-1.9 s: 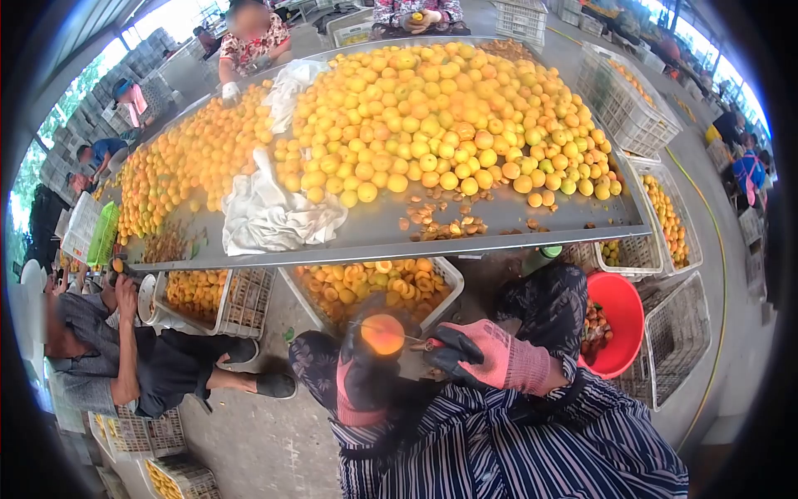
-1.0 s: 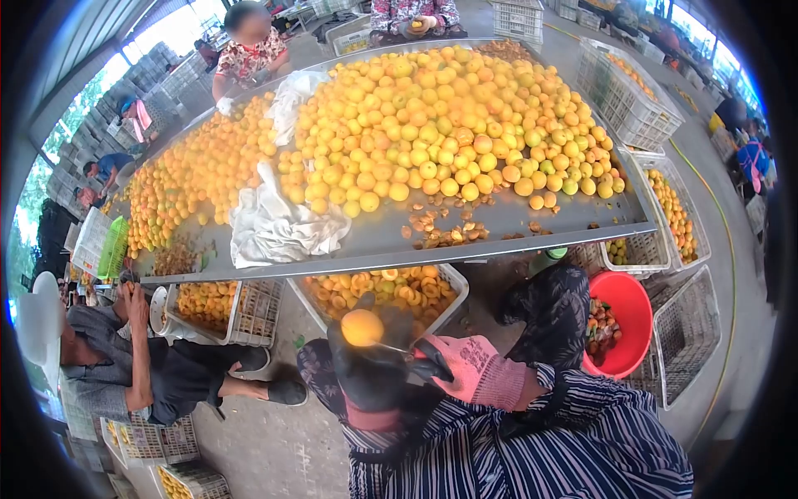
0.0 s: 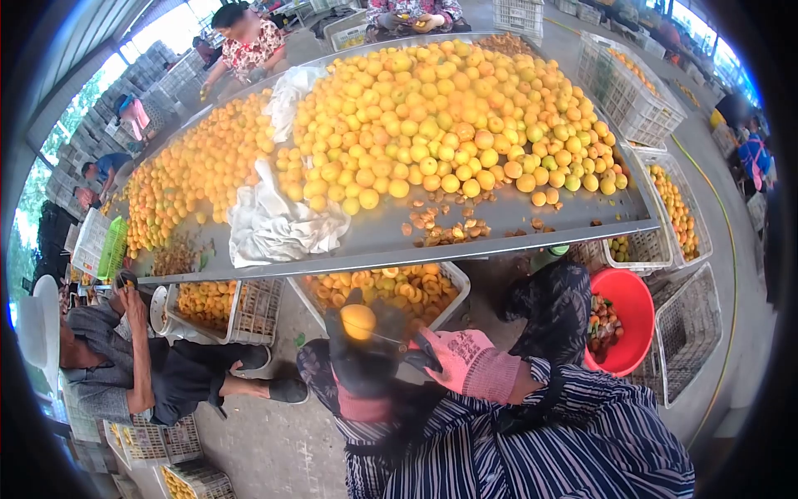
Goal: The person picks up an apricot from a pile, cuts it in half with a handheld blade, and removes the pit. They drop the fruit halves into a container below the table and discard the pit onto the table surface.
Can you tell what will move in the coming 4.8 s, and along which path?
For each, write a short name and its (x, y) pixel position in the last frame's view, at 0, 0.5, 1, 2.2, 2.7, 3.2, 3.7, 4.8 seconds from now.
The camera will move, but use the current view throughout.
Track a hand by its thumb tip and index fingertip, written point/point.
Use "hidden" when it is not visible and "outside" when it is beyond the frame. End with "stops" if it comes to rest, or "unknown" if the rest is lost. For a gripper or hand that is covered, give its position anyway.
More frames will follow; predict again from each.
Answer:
red-handled curved pitting knife: (408, 344) (423, 341) (405, 285) (419, 284) (463, 331) (500, 285) (523, 270) (557, 221)
red-blushed apricot: (358, 322) (355, 321) hidden (389, 341) (387, 332) (420, 310) (449, 256) (473, 242)
left hand: (332, 314)/(361, 295) (332, 309)/(376, 295) (404, 317)/(393, 302) (365, 326)/(394, 315) (381, 319)/(380, 308) (424, 299)/(418, 280) (436, 223)/(466, 231) (480, 232)/(475, 213)
right hand: (423, 366)/(423, 335) (440, 358)/(431, 325) (402, 320)/(408, 282) (411, 295)/(404, 282) (435, 345)/(425, 317) (461, 309)/(460, 283) (491, 270)/(489, 243) (530, 222)/(519, 216)

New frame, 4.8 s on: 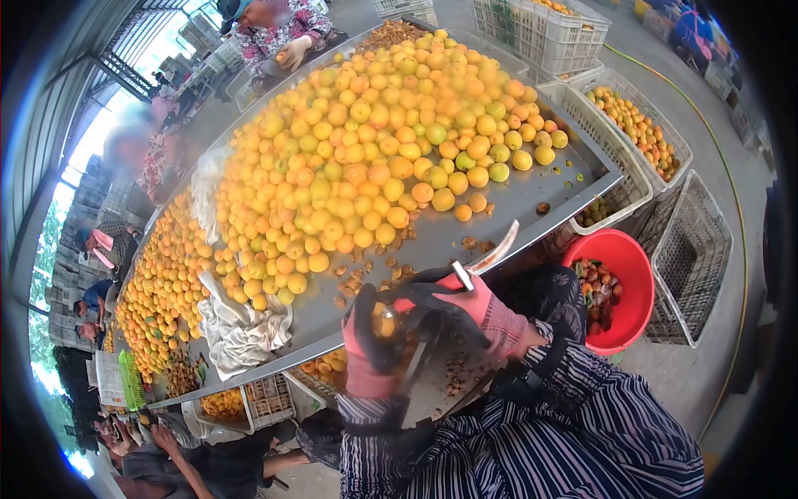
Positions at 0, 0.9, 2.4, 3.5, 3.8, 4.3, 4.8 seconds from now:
red-handled curved pitting knife: (460, 276) (496, 186) (386, 406) (378, 439) (378, 427) (368, 440) (368, 427)
red-blushed apricot: (384, 321) (353, 316) hidden hidden hidden hidden hidden
small orange apricot: (476, 202) hidden (377, 394) (353, 415) (348, 415) (341, 413) (346, 407)
left hand: (387, 307)/(377, 286) (336, 290)/(364, 290) (349, 431)/(335, 407) (325, 452)/(313, 425) (320, 457)/(314, 424) (308, 443)/(315, 415) (309, 437)/(320, 412)
right hand: (422, 298)/(412, 288) (489, 191)/(490, 171) (382, 431)/(362, 389) (383, 450)/(371, 428) (385, 438)/(372, 414) (401, 454)/(373, 431) (397, 443)/(376, 422)

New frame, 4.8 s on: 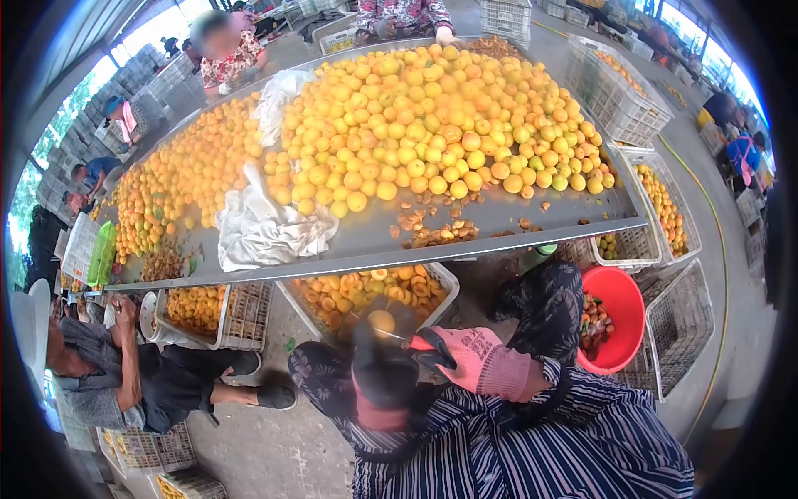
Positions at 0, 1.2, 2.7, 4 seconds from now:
red-handled curved pitting knife: (414, 341) (388, 344) (415, 273) (454, 304)
small orange apricot: (380, 324) (360, 326) (388, 334) hidden
left hand: (362, 325)/(378, 304) (342, 312)/(365, 303) (389, 321)/(384, 307) (425, 328)/(410, 309)
right hand: (439, 364)/(425, 336) (399, 361)/(393, 342) (418, 298)/(411, 286) (450, 329)/(431, 317)

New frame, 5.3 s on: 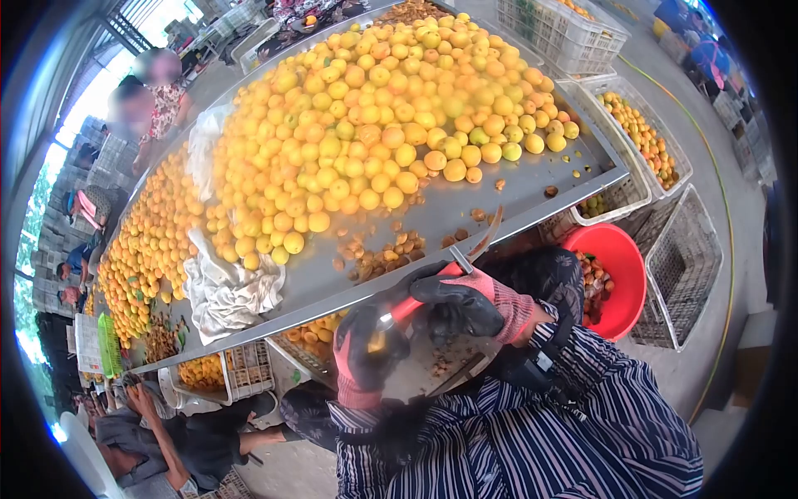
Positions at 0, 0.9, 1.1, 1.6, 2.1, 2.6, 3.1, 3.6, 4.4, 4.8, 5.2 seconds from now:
red-handled curved pitting knife: (456, 263) (467, 219) (414, 225) (474, 211) (465, 175) (410, 278) (380, 338) (357, 381) (368, 405) stops
small orange apricot: (377, 339) (396, 235) (391, 233) (378, 228) hidden hidden hidden hidden hidden hidden hidden
small orange apricot: (474, 175) (474, 175) (474, 175) (474, 175) (440, 230) (389, 308) (348, 360) (360, 380) (338, 396) (336, 398) (330, 397)
left hand: (399, 328)/(384, 304) (426, 240)/(409, 208) (399, 207)/(395, 204) (395, 224)/(386, 215) (353, 334)/(345, 330) (388, 319)/(381, 293) (343, 375)/(332, 347) (351, 406)/(342, 374) (317, 422)/(324, 383) (328, 421)/(322, 389) (308, 410)/(323, 385)
right hand: (428, 289)/(414, 290) (438, 232)/(431, 210) (422, 262)/(407, 227) (452, 217)/(449, 204) (476, 177)/(479, 166) (402, 313)/(392, 285) (398, 371)/(384, 334) (382, 406)/(370, 383) (397, 419)/(368, 398) (394, 419)/(366, 397) (389, 421)/(369, 399)

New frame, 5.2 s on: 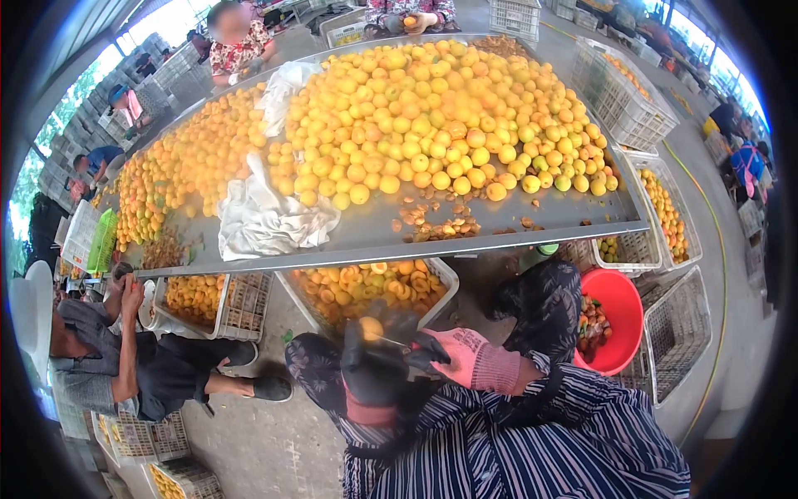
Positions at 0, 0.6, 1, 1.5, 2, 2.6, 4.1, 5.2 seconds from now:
red-handled curved pitting knife: (409, 346) (406, 339) (402, 338) (402, 340) (389, 323) (428, 274) (506, 182) (419, 285)
small orange apricot: (370, 329) (365, 318) (365, 319) (365, 322) (347, 319) (356, 326) hidden hidden
yellow apricot: (506, 181) (506, 181) (506, 181) (506, 181) (506, 181) (506, 181) hidden (378, 324)
left hand: (360, 325)/(380, 306) (353, 311)/(377, 297) (349, 315)/(376, 297) (342, 315)/(374, 303) (329, 313)/(357, 299) (341, 317)/(361, 304) (398, 283)/(395, 278) (358, 320)/(379, 300)
right hand: (427, 363)/(413, 337) (420, 358)/(413, 332) (416, 359)/(405, 333) (420, 359)/(407, 331) (403, 338)/(391, 339) (399, 297)/(390, 278) (515, 184)/(517, 173) (443, 312)/(426, 281)

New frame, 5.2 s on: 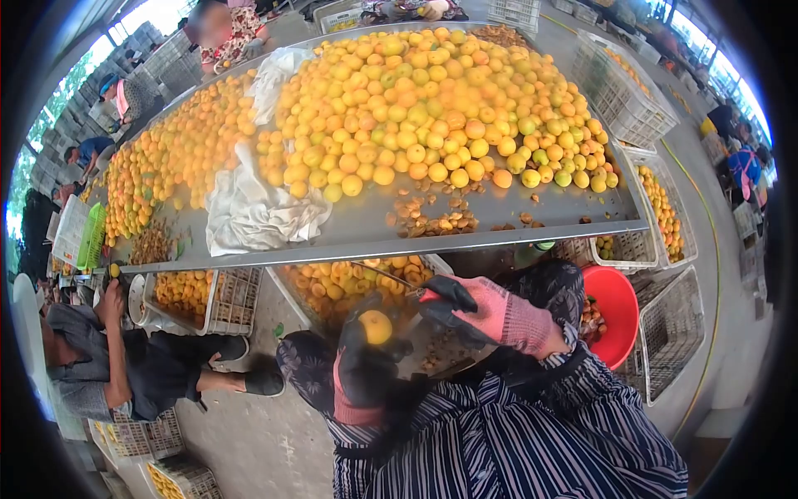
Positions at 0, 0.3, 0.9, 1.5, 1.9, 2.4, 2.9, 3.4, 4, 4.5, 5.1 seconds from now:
red-handled curved pitting knife: (418, 289) (394, 322) (393, 314) (391, 352) (390, 351) (389, 357) (379, 344) (379, 350) (368, 350) (346, 321) (401, 271)
yellow apricot: (374, 328) (376, 342) (371, 344) (340, 349) (343, 344) (337, 334) (351, 335) (344, 338) (341, 338) (354, 343) (367, 347)
left hand: (353, 327)/(375, 303) (362, 347)/(380, 322) (360, 341)/(377, 325) (327, 358)/(334, 316) (336, 353)/(345, 318) (315, 328)/(333, 305) (328, 332)/(349, 310) (320, 331)/(336, 307) (326, 332)/(343, 313) (374, 343)/(374, 332) (349, 326)/(379, 325)
right hand: (444, 319)/(425, 284) (426, 348)/(404, 325) (426, 327)/(419, 298) (421, 376)/(391, 350) (414, 375)/(391, 347) (402, 379)/(397, 349) (398, 363)/(388, 340) (388, 373)/(390, 346) (369, 367)/(363, 358) (370, 352)/(369, 304) (389, 294)/(391, 279)

